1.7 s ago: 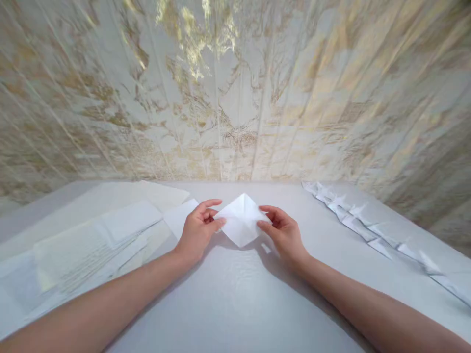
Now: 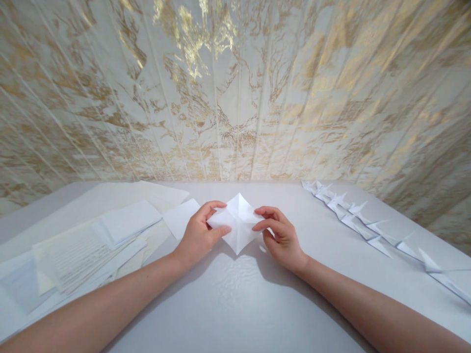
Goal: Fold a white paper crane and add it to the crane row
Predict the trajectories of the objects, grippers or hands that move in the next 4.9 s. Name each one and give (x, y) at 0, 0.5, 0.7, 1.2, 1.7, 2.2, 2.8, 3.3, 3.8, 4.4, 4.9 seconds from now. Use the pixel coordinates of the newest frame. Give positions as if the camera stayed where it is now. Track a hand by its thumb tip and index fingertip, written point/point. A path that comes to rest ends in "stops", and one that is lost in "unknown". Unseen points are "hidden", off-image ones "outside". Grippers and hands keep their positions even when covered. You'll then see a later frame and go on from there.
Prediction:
white origami paper square: (238, 223) (237, 220) (236, 223) (235, 228) (236, 229) (241, 234) (240, 243) (247, 232) (242, 228) stops
left hand: (231, 227)/(225, 208) (239, 229)/(227, 206) (237, 227)/(228, 212) (235, 227)/(224, 226) (229, 233)/(229, 212) (232, 235)/(240, 215) (233, 238)/(238, 211) (236, 242)/(237, 214) (228, 234)/(234, 217) (225, 229)/(236, 228) (225, 228)/(230, 227)
right hand: (263, 230)/(254, 233) (252, 236)/(241, 236) (251, 242)/(239, 239) (252, 240)/(239, 241) (254, 230)/(247, 230) (247, 240)/(243, 221) (248, 244)/(238, 227) (259, 224)/(257, 219) (255, 232)/(251, 224) (252, 231)/(246, 230) (254, 229)/(250, 231)

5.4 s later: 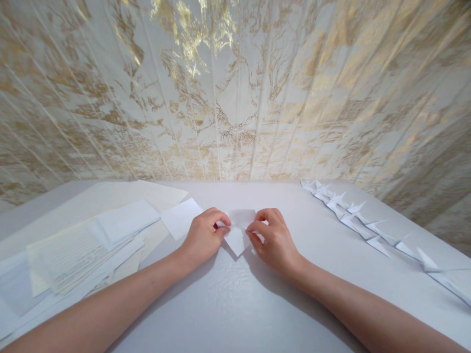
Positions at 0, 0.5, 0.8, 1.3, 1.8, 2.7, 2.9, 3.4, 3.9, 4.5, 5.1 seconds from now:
white origami paper square: (238, 230) (239, 236) (239, 237) (239, 237) (242, 238) (250, 231) (246, 231) (246, 232) (244, 230) (247, 229) (243, 227)
left hand: (226, 227)/(231, 229) (228, 235)/(234, 205) (231, 235)/(238, 211) (226, 232)/(234, 238) (232, 237)/(244, 223) (250, 260)/(249, 219) (247, 247)/(246, 222) (243, 248)/(243, 219) (240, 244)/(240, 218) (242, 238)/(238, 221) (239, 232)/(237, 234)
right hand: (253, 230)/(247, 233) (248, 233)/(246, 238) (244, 237)/(243, 240) (243, 237)/(244, 237) (246, 235)/(239, 238) (245, 227)/(251, 230) (241, 231)/(247, 234) (241, 229)/(249, 233) (242, 232)/(247, 233) (246, 228)/(249, 232) (250, 226)/(250, 218)

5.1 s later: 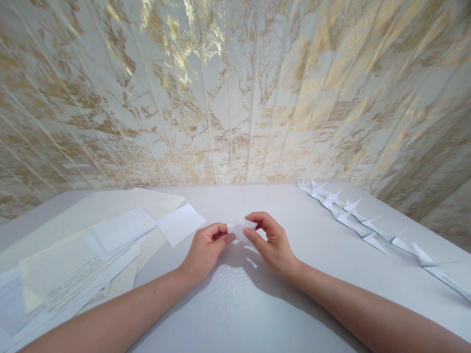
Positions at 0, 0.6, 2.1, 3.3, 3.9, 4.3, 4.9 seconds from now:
white origami paper square: (240, 230) (239, 234) (241, 256) (241, 258) (239, 257) (239, 257) (244, 254)
left hand: (236, 236)/(234, 238) (237, 240)/(235, 240) (237, 272)/(233, 263) (237, 255)/(228, 263) (236, 261)/(231, 249) (238, 266)/(229, 259) (241, 258)/(240, 251)
right hand: (246, 230)/(246, 222) (244, 231)/(244, 236) (250, 256)/(251, 261) (245, 258)/(251, 264) (245, 260)/(251, 259) (245, 260)/(253, 262) (249, 253)/(255, 257)

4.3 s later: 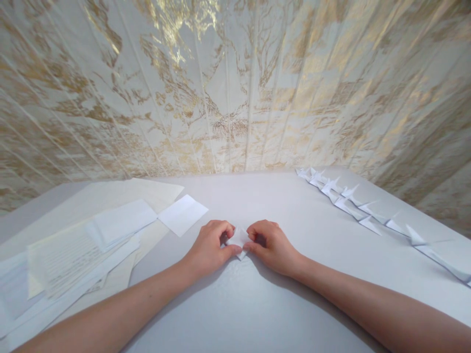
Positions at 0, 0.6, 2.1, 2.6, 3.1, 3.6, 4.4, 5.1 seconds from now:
white origami paper square: (239, 241) (244, 238) (241, 231) (238, 233) (236, 232) (238, 240) (241, 244) (237, 231)
left hand: (238, 249)/(229, 243) (240, 241)/(239, 235) (236, 233)/(238, 232) (235, 234)/(232, 217) (238, 240)/(230, 214) (237, 246)/(239, 221) (237, 235)/(241, 241) (240, 234)/(232, 230)
right hand: (245, 244)/(253, 246) (249, 236)/(255, 240) (249, 232)/(250, 231) (246, 236)/(246, 232) (244, 238)/(246, 230) (246, 242)/(245, 242) (247, 237)/(248, 240) (247, 236)/(246, 225)

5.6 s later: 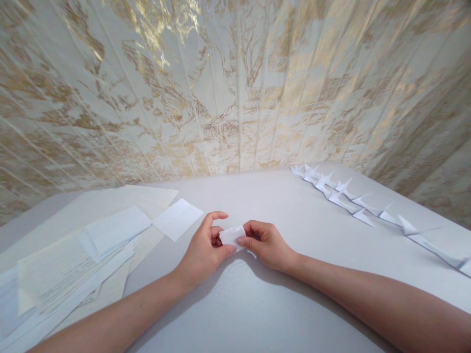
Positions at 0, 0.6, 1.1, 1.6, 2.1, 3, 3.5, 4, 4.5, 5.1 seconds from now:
white origami paper square: (232, 236) (235, 244) (236, 243) (238, 243) (237, 243) (237, 246) stops
left hand: (236, 248)/(227, 220) (222, 242)/(229, 236) (235, 253)/(239, 250) (235, 249)/(236, 247) (230, 247)/(231, 246) (229, 249)/(236, 255) (247, 340)/(245, 253) (232, 338)/(238, 270) (230, 260)/(232, 258) (229, 249)/(233, 251)
right hand: (239, 241)/(242, 242) (243, 240)/(238, 233) (244, 242)/(239, 229) (248, 245)/(238, 225) (241, 248)/(235, 224) (246, 244)/(231, 233) (248, 243)/(233, 232) (247, 253)/(236, 236) (242, 243)/(240, 245) (242, 242)/(240, 246)

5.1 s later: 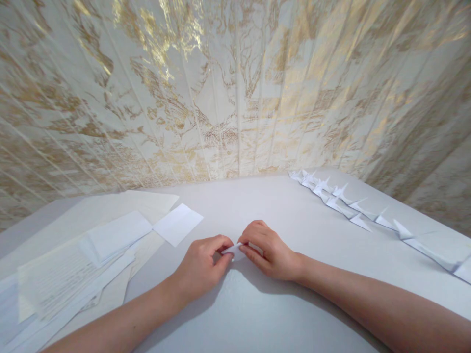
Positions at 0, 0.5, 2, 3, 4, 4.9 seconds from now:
white origami paper square: (234, 251) (237, 246) (234, 238) (231, 231) (234, 241) (233, 241)
left hand: (229, 254)/(233, 255) (231, 248)/(229, 238) (227, 241)/(226, 233) (232, 245)/(232, 247) (228, 246)/(227, 251) (226, 247)/(224, 246)
right hand: (242, 247)/(240, 251) (246, 239)/(238, 247) (241, 247)/(238, 237) (238, 242)/(239, 244) (243, 245)/(242, 250) (243, 244)/(244, 245)

